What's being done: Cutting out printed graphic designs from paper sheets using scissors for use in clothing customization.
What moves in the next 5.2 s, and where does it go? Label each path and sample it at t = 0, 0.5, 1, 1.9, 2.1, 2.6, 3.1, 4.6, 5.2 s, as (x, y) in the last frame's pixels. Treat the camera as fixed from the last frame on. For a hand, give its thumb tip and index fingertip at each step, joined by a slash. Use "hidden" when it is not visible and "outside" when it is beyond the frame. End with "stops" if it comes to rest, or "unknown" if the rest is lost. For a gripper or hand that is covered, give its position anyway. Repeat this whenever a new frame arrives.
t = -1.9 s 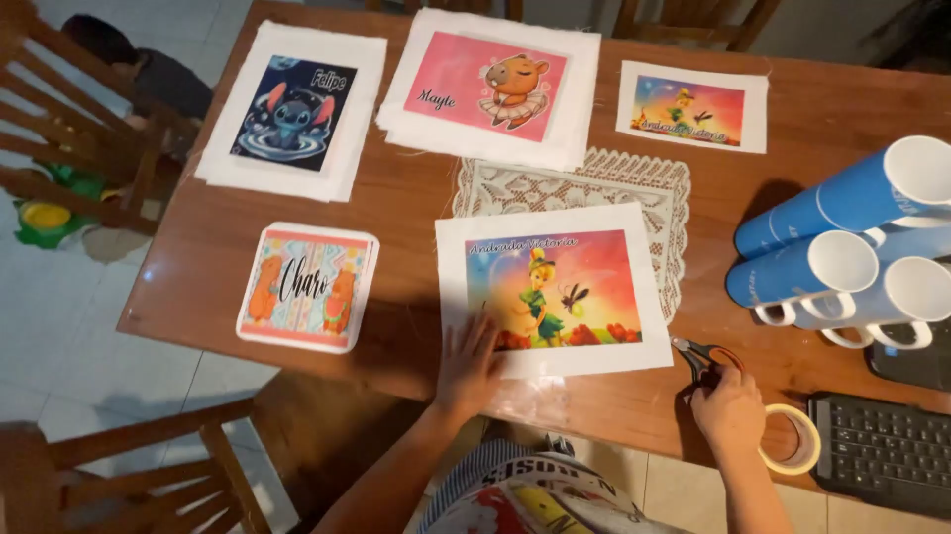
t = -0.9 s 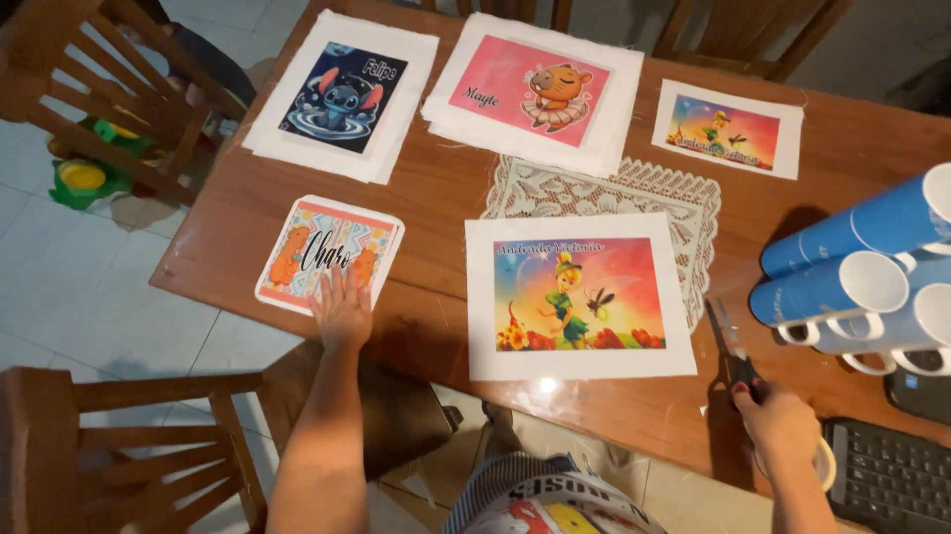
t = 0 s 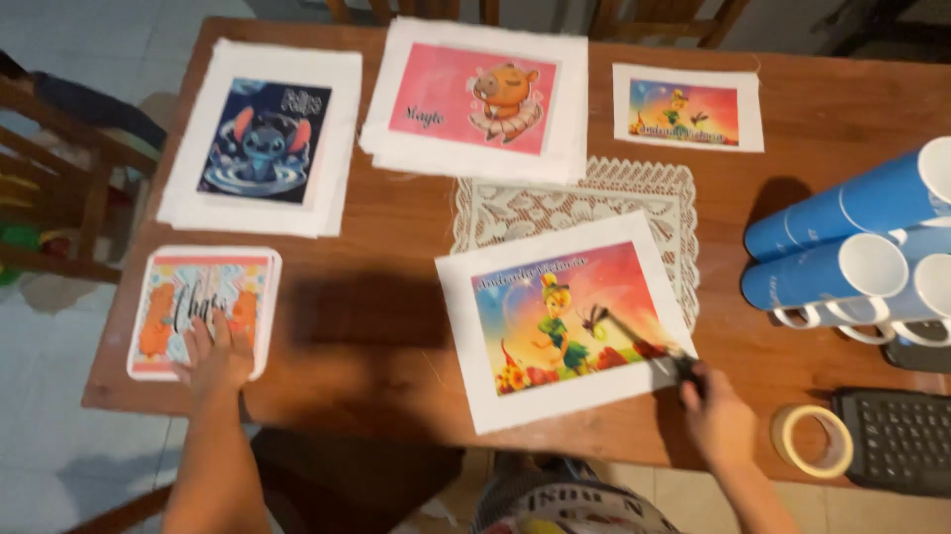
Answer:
large Tinker Bell printed sheet: (568, 319) (568, 319) (583, 307) (582, 304) (581, 302) (581, 303) (580, 302) (580, 313) (581, 318)
black-handled scissors: (669, 357) (680, 346) (615, 505) (570, 500) (567, 495) (568, 496) (567, 494) (558, 483) (554, 477)
left hand: (238, 330)/(216, 312) (493, 413)/(470, 397) (520, 423)/(524, 430) (529, 431)/(523, 443) (529, 430)/(525, 442) (529, 432)/(524, 444) (529, 434)/(525, 443) (536, 447)/(525, 454) (533, 456)/(525, 465)
right hand: (688, 389)/(698, 373) (682, 371)/(692, 375) (622, 532)/outside (553, 509)/(563, 525) (552, 509)/(565, 528) (554, 513)/outside (553, 513)/outside (546, 505)/(569, 524) (540, 499)/(564, 518)

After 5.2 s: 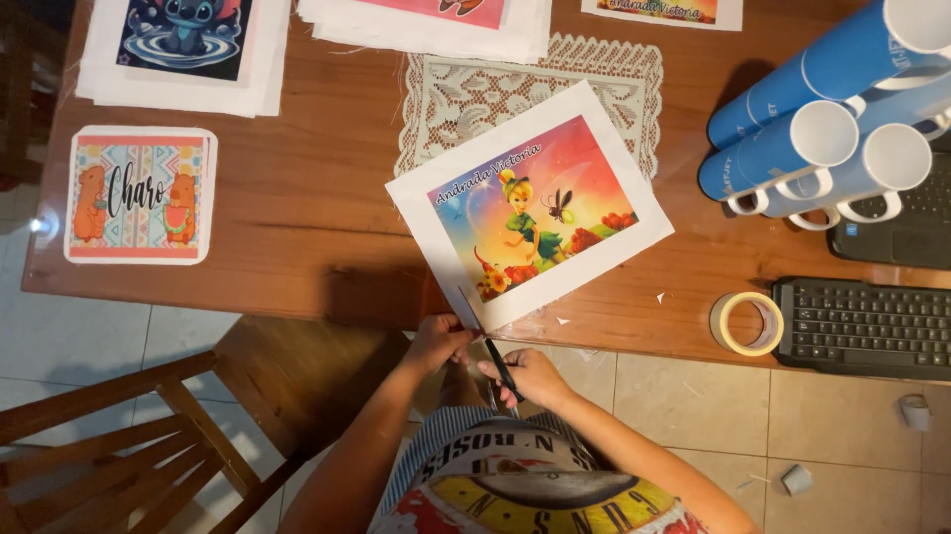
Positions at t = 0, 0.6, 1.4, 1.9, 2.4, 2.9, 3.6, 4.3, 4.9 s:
black-handled scissors: (492, 350) (487, 343) (480, 333) (474, 326) (467, 318) (461, 310) (455, 300) (448, 290) (439, 279)
left hand: (476, 336)/(467, 344) (482, 339)/(475, 344) (479, 354)/(466, 360) (479, 347)/(468, 361) (478, 351)/(472, 360) (479, 352)/(483, 356) (487, 347)/(473, 355) (480, 356)/(469, 353) (480, 356)/(466, 358)
right hand: (476, 368)/(499, 386) (470, 362)/(492, 379) (472, 350)/(481, 364) (470, 339)/(474, 354) (468, 336)/(470, 350) (465, 329)/(468, 344) (463, 311)/(465, 329) (442, 307)/(449, 319) (435, 291)/(444, 310)

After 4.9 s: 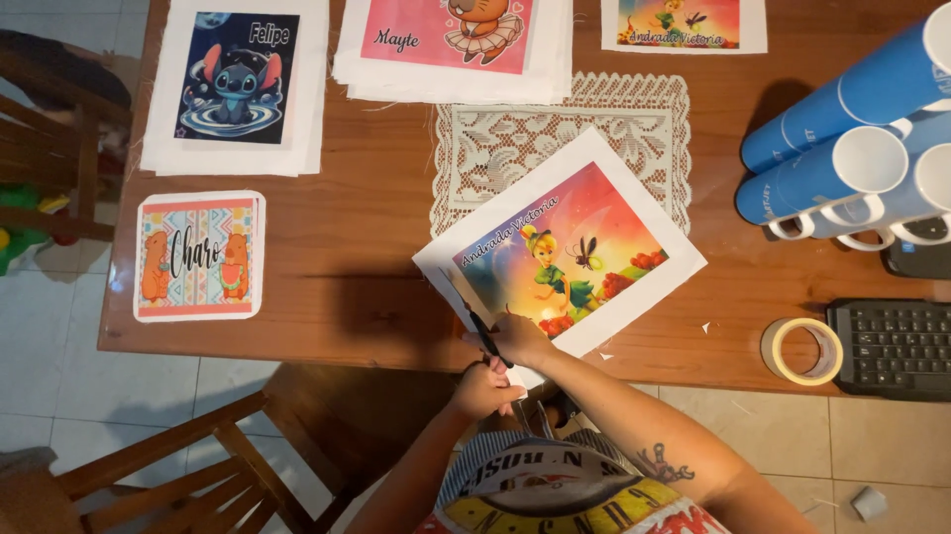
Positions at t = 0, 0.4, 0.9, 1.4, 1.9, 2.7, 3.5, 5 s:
large Tinker Bell printed sheet: (560, 257) (559, 256) (559, 256) (558, 257) (556, 258) (556, 259) (562, 263) (607, 239)
black-handled scissors: (477, 320) (472, 314) (466, 305) (459, 297) (453, 290) (538, 351) (725, 395) (684, 428)
white trimmed border strip: hidden hidden hidden (477, 340) (476, 339) (507, 357) hidden hidden
left hand: (521, 393)/(507, 395) (521, 396)/(506, 407) (522, 396)/(507, 409) (522, 398)/(510, 408) (526, 402)/(511, 408) (566, 440)/(546, 438) (555, 349)/(555, 310) (539, 276)/(536, 227)
right hand: (474, 334)/(484, 350) (465, 330)/(475, 338) (464, 317)/(471, 330) (459, 312)/(465, 326) (453, 304)/(456, 318) (540, 382)/(518, 344) (706, 416)/(727, 429) (673, 447)/(670, 448)

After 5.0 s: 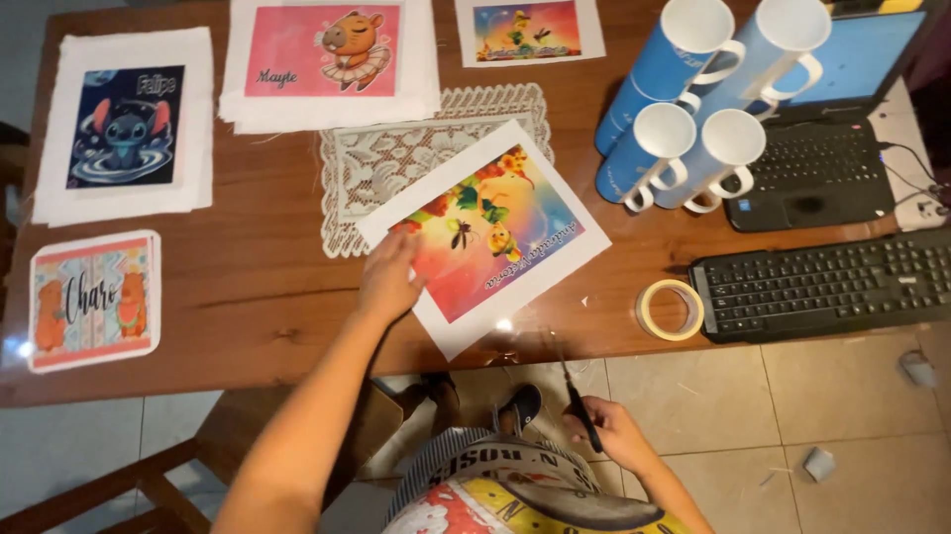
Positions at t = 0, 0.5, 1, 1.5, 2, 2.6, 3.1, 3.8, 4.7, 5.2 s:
black-handled scissors: (575, 400) (508, 396) (488, 392) (487, 394) (486, 393) (483, 389) (480, 387) (472, 378) (462, 369) (459, 364)
left hand: (425, 277)/(417, 232) (428, 337)/(444, 332) (445, 342)/(446, 357) (456, 353)/(454, 365) (457, 355)/(454, 368) (459, 357)/(453, 365) (461, 362)/(456, 368) (459, 368)/(461, 367) (460, 372)/(462, 375) (462, 378)/(463, 378)
right hand: (565, 420)/(565, 422) (516, 407)/(515, 435) (483, 415)/(493, 426) (473, 411)/(488, 423) (479, 414)/(487, 424) (485, 409)/(488, 425) (482, 410)/(488, 423) (472, 399)/(482, 413) (461, 389)/(469, 403) (460, 383)/(463, 398)

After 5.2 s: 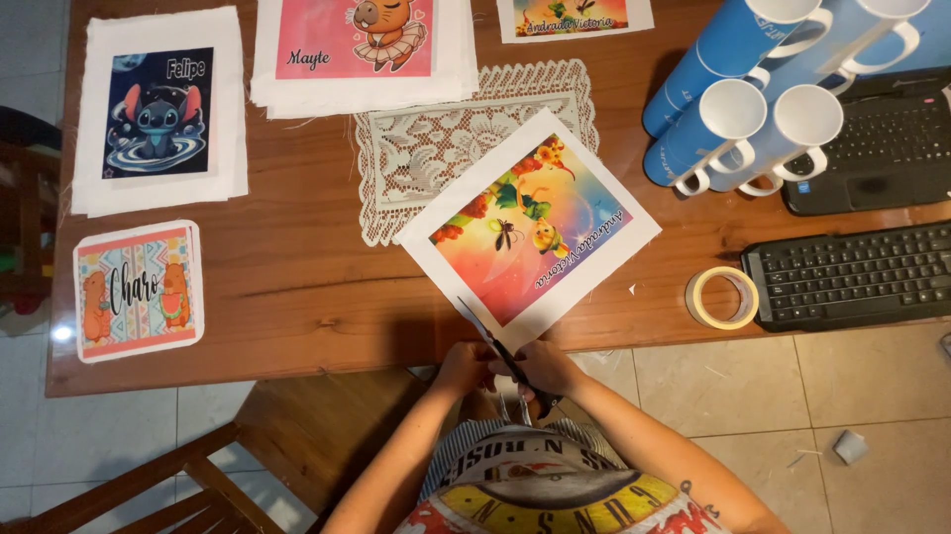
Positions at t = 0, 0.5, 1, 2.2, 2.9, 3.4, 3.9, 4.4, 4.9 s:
black-handled scissors: (504, 353) (497, 345) (489, 336) (466, 321) (455, 312) (448, 306) (443, 300) (436, 292) (429, 286)
left hand: (501, 366)/(502, 366) (501, 364)/(502, 365) (503, 364)/(491, 382) (506, 364)/(485, 382) (505, 368)/(492, 383) stops
right hand: (506, 372)/(508, 387) (505, 362)/(505, 374) (494, 349)/(497, 366) (475, 335)/(481, 353) (459, 327)/(470, 341) (448, 322)/(464, 334) (443, 319)/(459, 330) (421, 308)/(457, 326) (417, 302)/(450, 318)

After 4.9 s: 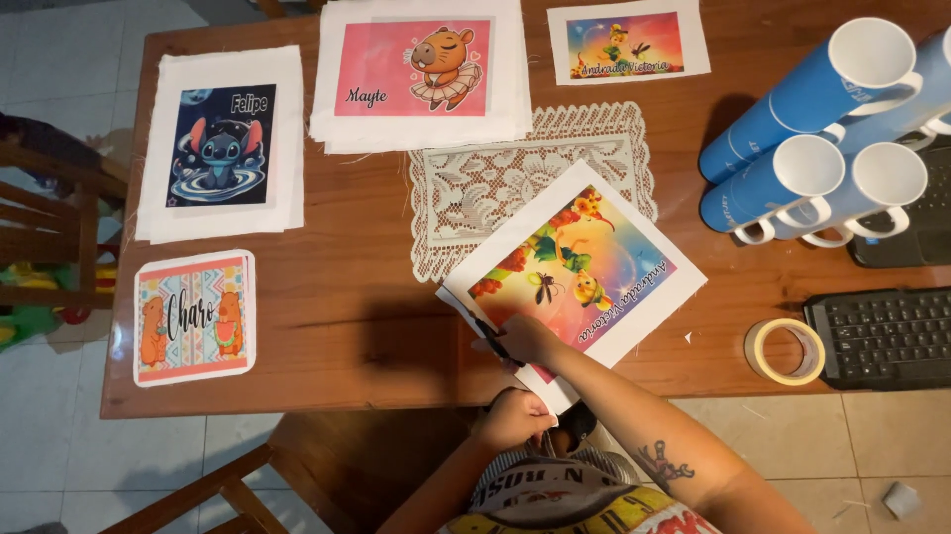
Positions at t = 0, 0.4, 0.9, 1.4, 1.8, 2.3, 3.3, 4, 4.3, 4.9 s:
large Tinker Bell printed sheet: (572, 280) (570, 280) (569, 282) (571, 285) (571, 285) (570, 293) (529, 271) (533, 260) stops
black-handled scissors: (484, 329) (478, 323) (473, 320) (478, 337) (604, 408) (766, 433) (728, 452) (611, 428) (579, 433) (574, 438)
white trimmed border strip: hidden hidden (501, 360) (522, 391) (590, 434) hidden hidden hidden hidden hidden
left hand: (554, 421)/(548, 429) (553, 422)/(543, 429) (549, 425)/(545, 437) (559, 452)/(552, 459) (584, 434)/(580, 434) (565, 358)/(591, 327) (551, 323)/(538, 294) (508, 361)/(490, 349) (509, 366)/(495, 356) (521, 375)/(519, 385)
right hand: (472, 346)/(505, 363) (461, 337)/(498, 356) (458, 337)/(490, 352) (498, 353)/(502, 365) (620, 460)/(616, 444) (737, 466)/(782, 431) (714, 489)/(717, 472) (610, 444)/(617, 465) (577, 452)/(588, 469) (563, 460)/(582, 473)

